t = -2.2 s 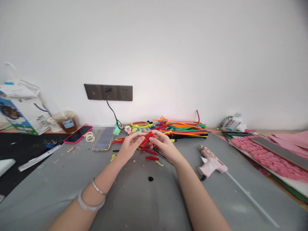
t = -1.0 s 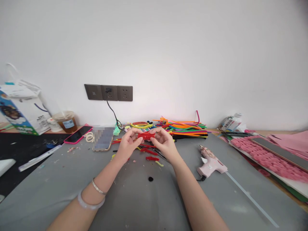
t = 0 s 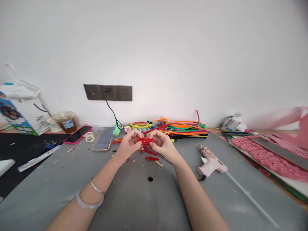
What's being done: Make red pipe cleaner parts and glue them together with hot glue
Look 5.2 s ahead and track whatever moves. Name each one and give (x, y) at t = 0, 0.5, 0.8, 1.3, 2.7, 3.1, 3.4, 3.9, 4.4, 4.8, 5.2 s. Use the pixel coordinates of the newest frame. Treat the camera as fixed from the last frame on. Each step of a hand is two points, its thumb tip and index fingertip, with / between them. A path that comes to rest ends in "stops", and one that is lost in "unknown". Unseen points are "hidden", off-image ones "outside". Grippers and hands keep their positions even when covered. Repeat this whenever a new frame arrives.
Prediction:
wide red pipe cleaner assembly: (145, 141) (145, 141) (145, 141) (147, 136) (147, 137) (146, 133) (144, 135) (145, 134) (142, 134) (137, 132) (138, 133)
left hand: (144, 142)/(141, 140) (143, 142)/(141, 139) (144, 141)/(141, 139) (144, 139)/(142, 133) (143, 137)/(140, 133) (144, 137)/(141, 129) (145, 140)/(143, 131) (145, 139)/(144, 131) (140, 134)/(140, 130) (134, 129)/(131, 126) (135, 130)/(130, 128)
right hand: (148, 143)/(151, 141) (148, 143)/(151, 140) (148, 143)/(152, 140) (151, 138)/(154, 136) (150, 138)/(153, 135) (152, 134)/(155, 133) (150, 136)/(152, 133) (149, 136)/(150, 129) (147, 139)/(147, 131) (149, 144)/(152, 148) (146, 150)/(142, 149)

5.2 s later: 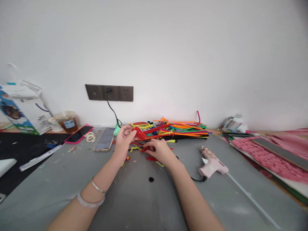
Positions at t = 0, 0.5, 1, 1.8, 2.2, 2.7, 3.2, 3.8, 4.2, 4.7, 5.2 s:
wide red pipe cleaner assembly: (139, 133) (140, 133) (139, 133) (145, 139) stops
narrow red pipe cleaner piece: (146, 150) (148, 150) (154, 133) (150, 140) stops
left hand: (136, 130)/(131, 129) (137, 130)/(131, 129) (137, 129)/(131, 128) (144, 137)/(139, 134) (146, 139)/(139, 134) (145, 138)/(140, 139) (145, 138)/(141, 134) stops
right hand: (146, 150)/(143, 149) (151, 150)/(151, 154) (152, 135)/(156, 138) (150, 136)/(153, 137) (148, 138)/(151, 138) (148, 138)/(151, 138) (151, 136)/(153, 137) (152, 135)/(153, 138) (150, 137)/(152, 136) stops

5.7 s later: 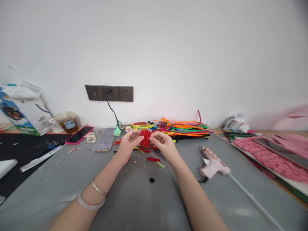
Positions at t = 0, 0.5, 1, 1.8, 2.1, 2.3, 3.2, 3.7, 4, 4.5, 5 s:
wide red pipe cleaner assembly: (144, 138) (138, 133) (138, 131) (144, 137) (144, 137) (146, 138) (147, 139) (146, 140) (146, 138) (145, 136) (144, 136)
narrow red pipe cleaner piece: (149, 139) (158, 134) (152, 157) (152, 157) (152, 157) (152, 157) hidden hidden hidden hidden hidden
pink hot glue gun: (214, 165) (214, 165) (214, 165) (213, 161) (214, 145) (226, 138) (171, 144) (172, 145) (173, 144) (174, 143) (174, 142)
left hand: (144, 136)/(142, 134) (138, 131)/(136, 129) (138, 131)/(137, 127) (144, 136)/(145, 133) (144, 137)/(144, 133) (145, 139)/(143, 133) (148, 143)/(147, 136) (148, 143)/(148, 137) (146, 141)/(145, 135) (144, 139)/(143, 133) (143, 138)/(141, 132)
right hand: (149, 138)/(151, 139) (157, 134)/(160, 136) (175, 152)/(176, 157) (197, 163)/(199, 168) (202, 156)/(216, 151) (209, 148)/(202, 144) (171, 154)/(162, 155) (170, 154)/(164, 156) (171, 153)/(166, 157) (171, 152)/(169, 159) (172, 150)/(169, 156)

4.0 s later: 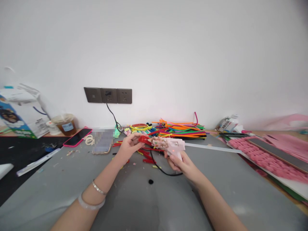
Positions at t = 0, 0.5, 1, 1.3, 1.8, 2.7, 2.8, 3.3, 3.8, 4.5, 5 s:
wide red pipe cleaner assembly: (145, 140) (144, 138) (143, 137) (142, 136) (147, 143) (146, 141) (146, 140) (144, 137) (143, 136) (142, 137) (140, 134)
pink hot glue gun: (171, 146) (172, 145) (173, 143) (174, 142) (173, 147) (174, 145) (174, 145) (176, 142) (216, 154) (210, 163) (209, 161)
left hand: (145, 143)/(144, 137) (143, 141)/(142, 135) (142, 140)/(140, 134) (141, 139)/(138, 134) (146, 146)/(148, 140) (144, 143)/(144, 138) (144, 143)/(143, 137) (143, 141)/(141, 135) (142, 139)/(139, 133) (142, 138)/(138, 134) (139, 135)/(136, 132)
right hand: (169, 154)/(165, 159) (169, 153)/(167, 160) (170, 152)/(167, 158) (173, 151)/(166, 154) (173, 156)/(165, 158) (172, 154)/(170, 160) (173, 154)/(172, 161) (175, 151)/(168, 153) (202, 152)/(202, 156) (205, 165)/(214, 179) (153, 158)/(150, 159)

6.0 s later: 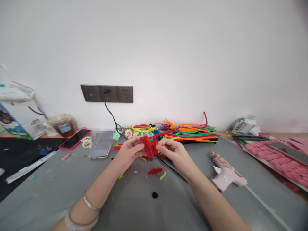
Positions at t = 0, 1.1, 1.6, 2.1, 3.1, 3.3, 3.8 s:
wide red pipe cleaner assembly: (147, 146) (145, 142) (134, 135) (148, 146) stops
narrow red pipe cleaner piece: (155, 145) (165, 134) (164, 135) (162, 137) (155, 146) stops
left hand: (146, 143)/(148, 140) (143, 142)/(141, 136) (130, 133)/(132, 131) (148, 148)/(143, 142) (147, 144)/(146, 139) stops
right hand: (155, 144)/(160, 150) (165, 136)/(167, 141) (165, 136)/(167, 144) (162, 139)/(164, 144) (156, 146)/(159, 151) stops

